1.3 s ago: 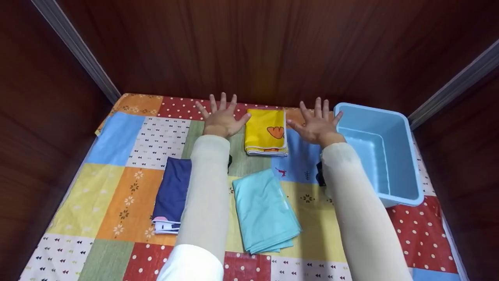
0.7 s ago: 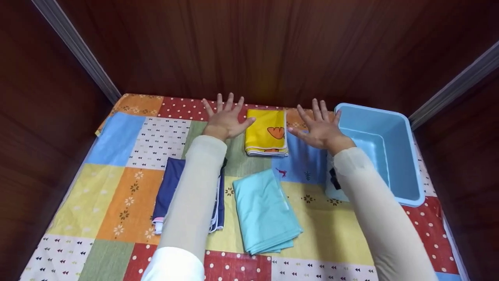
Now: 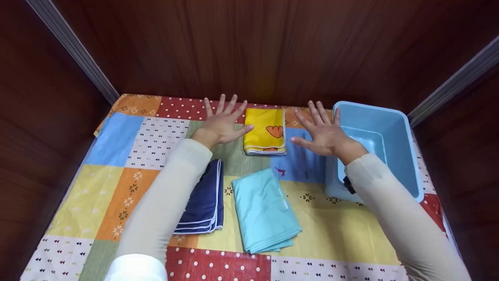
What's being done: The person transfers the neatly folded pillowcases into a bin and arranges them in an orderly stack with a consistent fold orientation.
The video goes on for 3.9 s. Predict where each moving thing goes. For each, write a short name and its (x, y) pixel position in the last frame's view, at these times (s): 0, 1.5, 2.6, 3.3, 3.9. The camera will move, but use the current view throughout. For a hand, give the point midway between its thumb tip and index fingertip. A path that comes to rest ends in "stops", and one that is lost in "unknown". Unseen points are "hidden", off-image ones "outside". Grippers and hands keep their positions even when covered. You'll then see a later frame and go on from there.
left hand: (254, 112) (253, 153) unknown
right hand: (297, 122) (294, 157) (284, 183) (283, 192) (287, 188)

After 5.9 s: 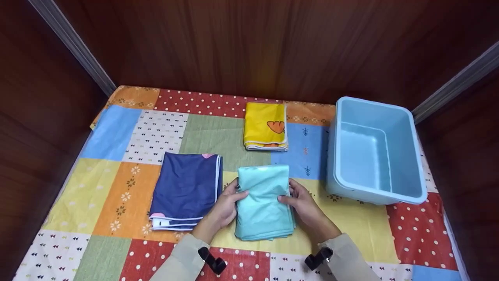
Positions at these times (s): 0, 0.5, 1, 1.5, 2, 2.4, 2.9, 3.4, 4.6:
folded turquoise pillowcase: (264, 202) (263, 200) (262, 200) (263, 201) (265, 198) (267, 194) (268, 188) (270, 181) (296, 167)
left hand: (252, 181) (250, 183) (248, 184) (249, 184) (250, 182) (250, 177) (250, 170) (251, 162) (276, 144)
right hand: (282, 185) (283, 183) (287, 185) (285, 185) (287, 182) (289, 177) (290, 170) (293, 163) (321, 150)

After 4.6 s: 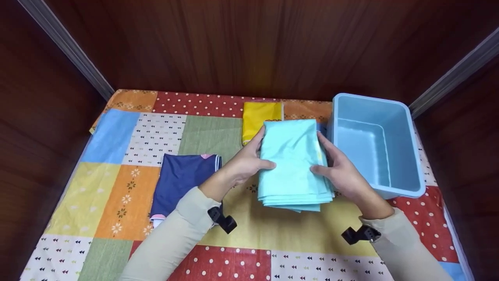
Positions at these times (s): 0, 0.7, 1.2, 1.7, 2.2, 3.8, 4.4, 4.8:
folded turquoise pillowcase: (293, 164) (315, 157) (335, 153) (352, 151) (365, 147) (386, 131) (381, 139) (382, 142)
left hand: (273, 142) (294, 135) (312, 129) (329, 128) (342, 124) (357, 113) (358, 121) (361, 124)
right hand: (318, 147) (340, 141) (360, 138) (376, 137) (388, 132) (407, 116) (401, 125) (403, 128)

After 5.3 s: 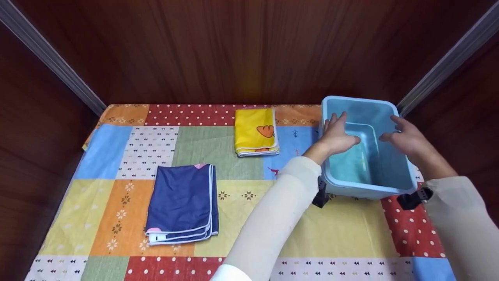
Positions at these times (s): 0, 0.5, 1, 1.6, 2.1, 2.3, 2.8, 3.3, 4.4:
left hand: (356, 122) (354, 118) (338, 118) (318, 117) (298, 114) (288, 113) (268, 112) (258, 109) (246, 102)
right hand: (390, 121) (379, 118) (362, 121) (348, 123) (330, 122) (323, 121) (306, 119) (291, 115) (279, 106)

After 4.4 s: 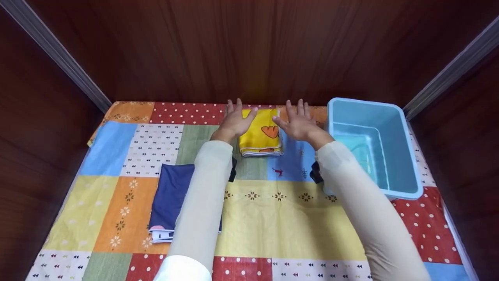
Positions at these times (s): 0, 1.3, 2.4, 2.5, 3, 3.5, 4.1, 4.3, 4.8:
folded yellow pillowcase with orange print: (260, 132) (263, 130) (260, 137) (261, 141) stops
left hand: (251, 102) (250, 123) (251, 133) (251, 135) (248, 141) (246, 141) (247, 138) (248, 136) (252, 138)
right hand: (285, 107) (288, 130) (285, 137) (283, 140) (284, 144) (284, 145) (284, 138) (283, 135) (280, 137)

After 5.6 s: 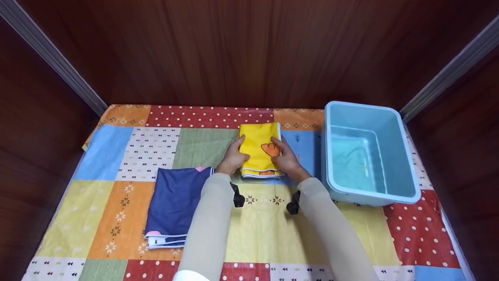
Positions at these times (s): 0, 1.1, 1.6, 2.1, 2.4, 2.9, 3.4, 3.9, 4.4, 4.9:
folded yellow pillowcase with orange print: (260, 150) (261, 144) (261, 143) (261, 143) (260, 143) (261, 145) (262, 148) (267, 146) (278, 144) (291, 142)
left hand: (250, 143) (251, 137) (251, 134) (250, 136) (250, 136) (249, 138) (251, 139) (254, 136) (265, 133) (276, 130)
right hand: (276, 145) (277, 139) (278, 137) (278, 138) (278, 138) (279, 140) (281, 142) (286, 140) (297, 138) (310, 135)

